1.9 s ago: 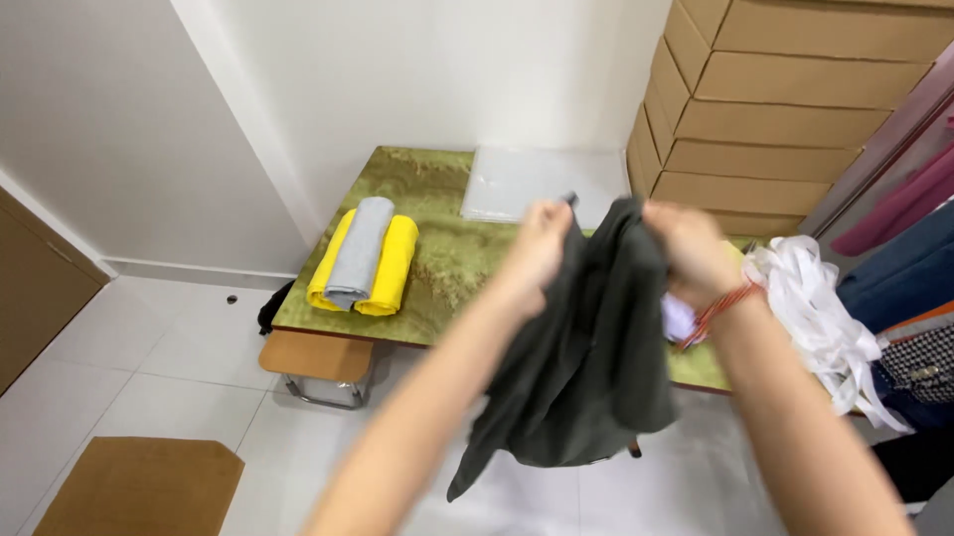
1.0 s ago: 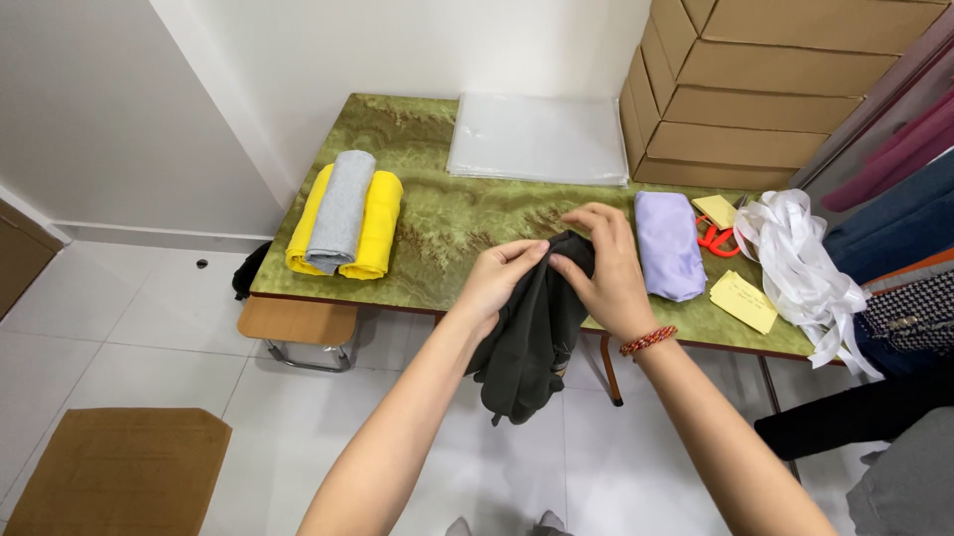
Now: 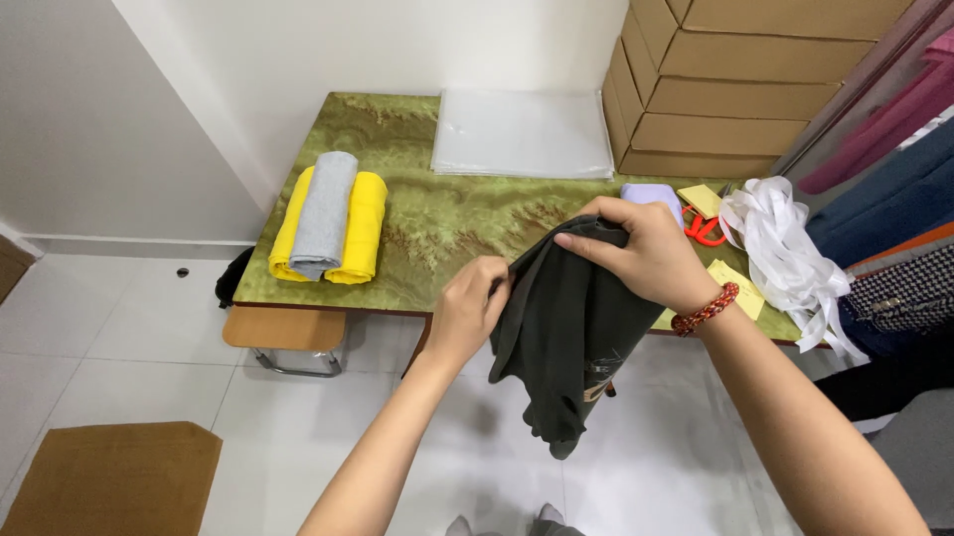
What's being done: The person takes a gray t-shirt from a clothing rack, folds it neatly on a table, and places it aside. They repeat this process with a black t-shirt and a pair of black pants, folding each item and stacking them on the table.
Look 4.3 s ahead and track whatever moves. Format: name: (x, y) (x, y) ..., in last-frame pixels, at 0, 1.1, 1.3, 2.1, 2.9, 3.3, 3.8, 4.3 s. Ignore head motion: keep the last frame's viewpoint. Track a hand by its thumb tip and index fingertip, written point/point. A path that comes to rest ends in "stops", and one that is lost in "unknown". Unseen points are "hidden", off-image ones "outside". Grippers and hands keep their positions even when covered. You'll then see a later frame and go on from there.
dark gray printed t-shirt: (574, 320) (596, 309) (585, 286) (506, 221) (494, 178) (514, 171) (521, 174) (521, 204)
left hand: (507, 278)/(508, 271) (461, 310)/(460, 307) (443, 288)/(438, 286) (374, 201)/(368, 208) (417, 163)/(411, 164) (513, 167)/(514, 157) (507, 184)/(500, 175) (511, 152)/(516, 126)
right hand: (566, 241)/(569, 228) (692, 215)/(706, 210) (705, 197)/(718, 194) (601, 97)/(626, 92) (520, 120)/(528, 121) (517, 127)/(531, 130) (518, 119)/(520, 117) (542, 160)/(539, 151)

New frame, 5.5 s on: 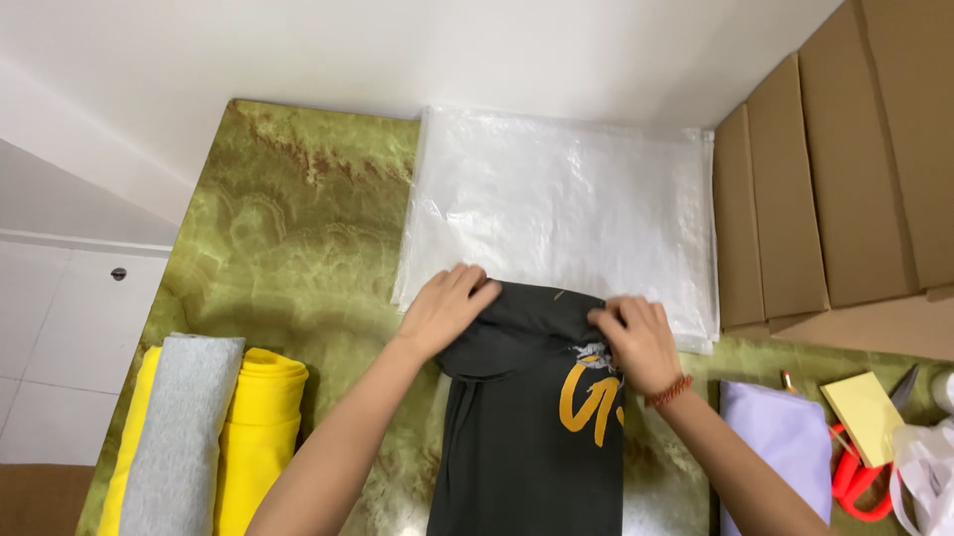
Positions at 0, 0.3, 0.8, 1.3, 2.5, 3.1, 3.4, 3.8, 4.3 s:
dark gray printed t-shirt: (534, 409) (533, 429) (529, 477) (524, 507) outside outside (493, 534) outside (491, 510)
left hand: (480, 299)/(490, 289) (484, 341)/(477, 329) (479, 372)/(479, 366) (472, 413)/(483, 349) (455, 480)/(470, 431) (451, 502)/(452, 465) (434, 512)/(439, 461) outside outside/(438, 488)
right hand: (606, 320)/(593, 316) (597, 364)/(604, 355) (610, 385)/(611, 373) (588, 433)/(596, 371) (586, 492)/(591, 466) outside/(589, 471) (573, 507)/(580, 473) outside (555, 514)/(561, 491)

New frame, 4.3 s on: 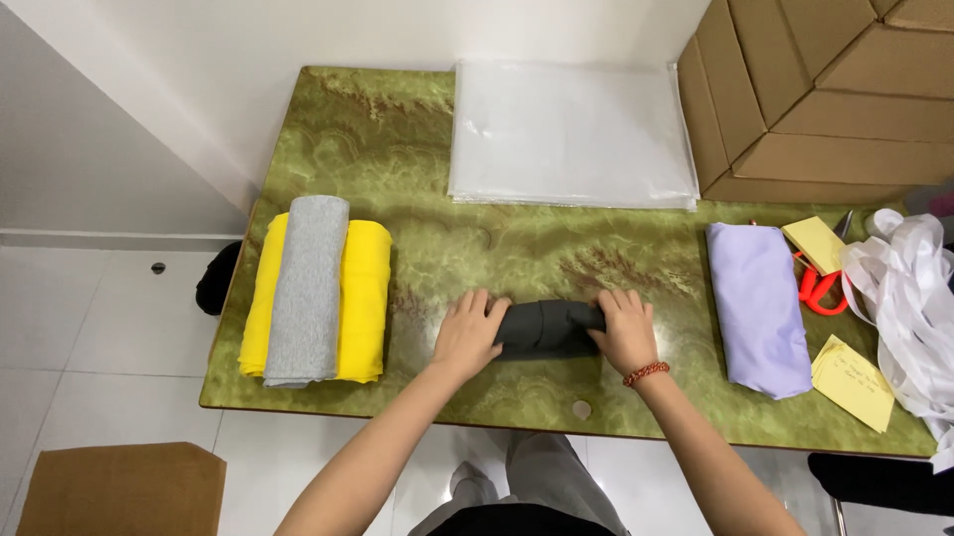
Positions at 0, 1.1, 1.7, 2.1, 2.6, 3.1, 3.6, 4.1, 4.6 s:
dark gray printed t-shirt: (544, 328) (413, 289) (404, 302) (421, 310) stops
black drawstring shorts: (887, 482) (887, 482) (887, 482) (887, 482) (887, 482) (887, 482) (887, 482) outside outside
left hand: (498, 346)/(503, 303) (438, 364)/(422, 329) (431, 387)/(426, 334) (451, 442)/(458, 392) (610, 436)/(618, 400) outside outside unknown
right hand: (593, 334)/(596, 310) (440, 306)/(451, 282) (430, 340)/(446, 314) (463, 378)/(465, 363) (636, 407)/(630, 390) outside outside unknown

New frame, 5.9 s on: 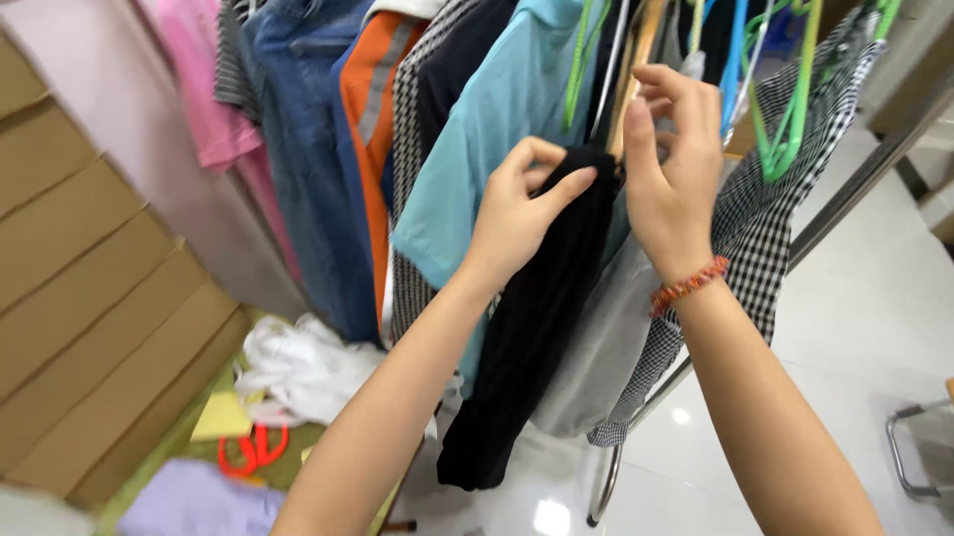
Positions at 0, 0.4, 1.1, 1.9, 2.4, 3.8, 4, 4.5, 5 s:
black drawstring shorts: (534, 313) (558, 415) outside outside outside outside outside outside outside
left hand: (590, 174)/(563, 173) (568, 296)/(564, 267) outside unknown
right hand: (637, 102)/(636, 73) (549, 330)/(527, 255) outside outside outside unknown

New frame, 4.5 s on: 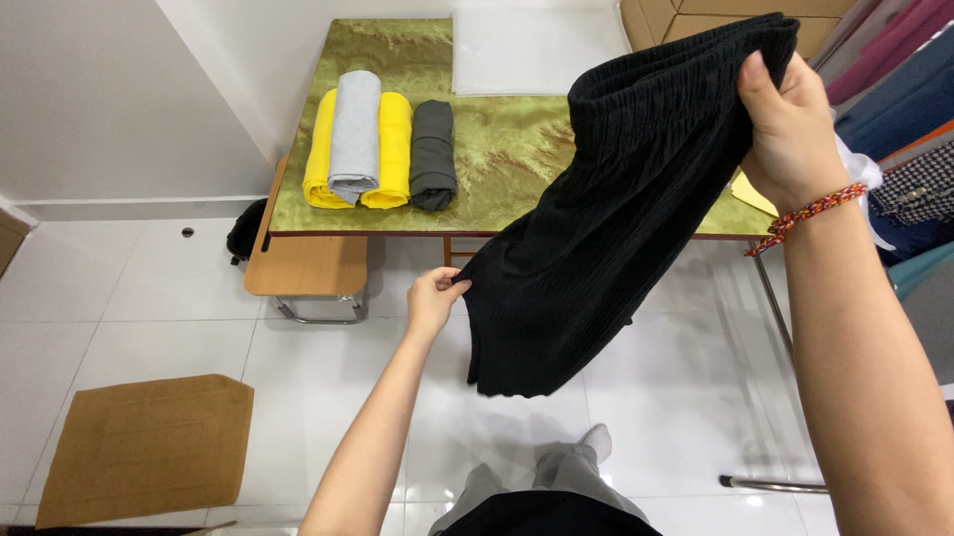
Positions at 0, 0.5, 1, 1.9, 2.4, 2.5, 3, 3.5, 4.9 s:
black drawstring shorts: (611, 216) (636, 200) (627, 158) (562, 105) (551, 127) (552, 133) (551, 156) (555, 184) (570, 158)
left hand: (471, 283)/(464, 276) (473, 263)/(463, 273) (497, 240)/(496, 256) (504, 134)/(516, 143) (525, 129)/(514, 150) (524, 130)/(515, 146) (516, 119)/(513, 131) (520, 122)/(501, 128) (559, 161)/(556, 156)
right hand: (746, 64)/(732, 53) (797, 29)/(800, 31) outside outside (581, 66)/(561, 71) (572, 71)/(571, 80) (548, 95)/(535, 86) (565, 154)/(564, 122) (567, 167)/(568, 143)

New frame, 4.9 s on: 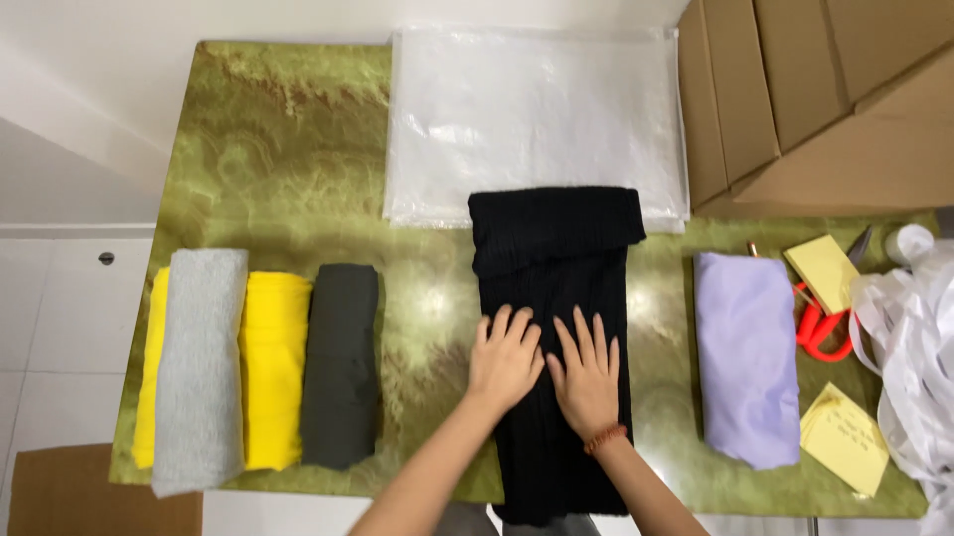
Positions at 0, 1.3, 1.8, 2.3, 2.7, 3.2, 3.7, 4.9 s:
black drawstring shorts: (558, 335) (554, 336) (555, 384) (556, 354) (564, 391) (552, 335) (554, 330) (559, 384)
left hand: (538, 349)/(535, 334) (538, 506)/(503, 492) (506, 514)/(495, 490) (489, 506)/(480, 490) (486, 348)/(460, 330) (498, 245)/(474, 251) (487, 256)/(450, 200) (507, 336)/(500, 250)
right hand: (550, 355)/(555, 318) (633, 497)/(646, 500) (629, 522)/(633, 502) (617, 501)/(629, 490) (649, 375)/(650, 361) (600, 223)/(613, 234) (613, 260)/(630, 240) (595, 329)/(602, 266)

